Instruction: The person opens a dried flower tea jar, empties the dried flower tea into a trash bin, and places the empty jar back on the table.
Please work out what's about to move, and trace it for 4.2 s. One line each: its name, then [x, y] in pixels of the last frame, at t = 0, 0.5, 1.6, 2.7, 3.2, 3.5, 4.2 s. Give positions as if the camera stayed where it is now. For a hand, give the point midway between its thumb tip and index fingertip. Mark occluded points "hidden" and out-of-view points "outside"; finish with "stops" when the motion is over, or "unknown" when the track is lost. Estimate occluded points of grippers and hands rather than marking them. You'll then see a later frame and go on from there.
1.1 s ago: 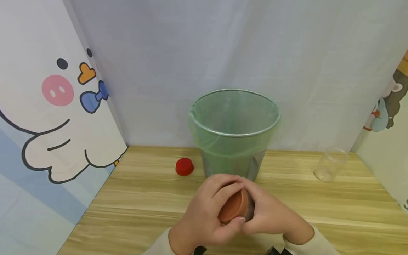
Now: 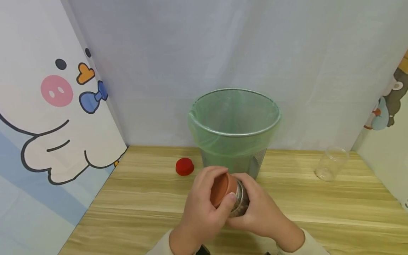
brown jar lid: [223, 191] [220, 186] [199, 187] [158, 151] [150, 149] [146, 151] [154, 159]
clear flower tea jar: [237, 200] [236, 198] [234, 192] [237, 190] stops
left hand: [228, 178] [224, 174] [205, 178] [163, 147] [154, 145] [151, 148] [158, 155]
right hand: [221, 194] [221, 193] [223, 190] [228, 187] stops

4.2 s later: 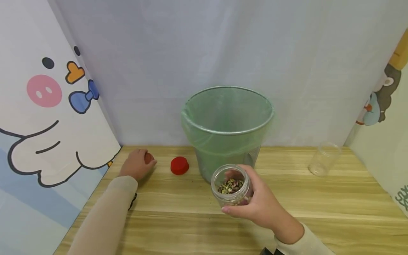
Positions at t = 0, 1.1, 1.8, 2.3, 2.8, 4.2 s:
brown jar lid: [148, 159] [154, 164] [152, 164] [149, 167] stops
left hand: [152, 154] [158, 160] [157, 158] [155, 149] [158, 138] [175, 91]

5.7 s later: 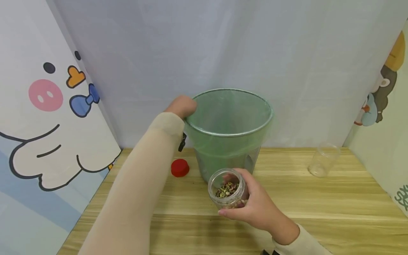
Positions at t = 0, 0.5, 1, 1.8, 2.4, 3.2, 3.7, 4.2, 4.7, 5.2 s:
clear flower tea jar: [228, 191] [228, 191] [229, 190] [249, 173] [256, 177] [267, 171] [279, 144] [291, 120] [287, 104] [283, 87]
right hand: [220, 188] [220, 188] [220, 187] [237, 170] [243, 174] [254, 168] [266, 142] [276, 120] [273, 104] [272, 91]

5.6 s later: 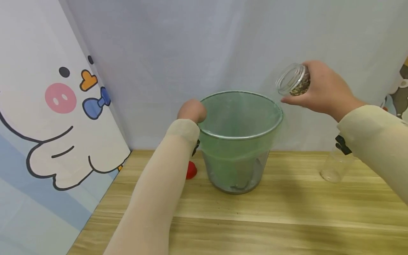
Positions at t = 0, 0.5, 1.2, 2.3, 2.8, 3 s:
clear flower tea jar: [295, 81] [288, 83] [280, 85] [277, 85] [275, 85] [273, 86]
right hand: [284, 87] [279, 91] [273, 90] [273, 90] [271, 91] [270, 92]

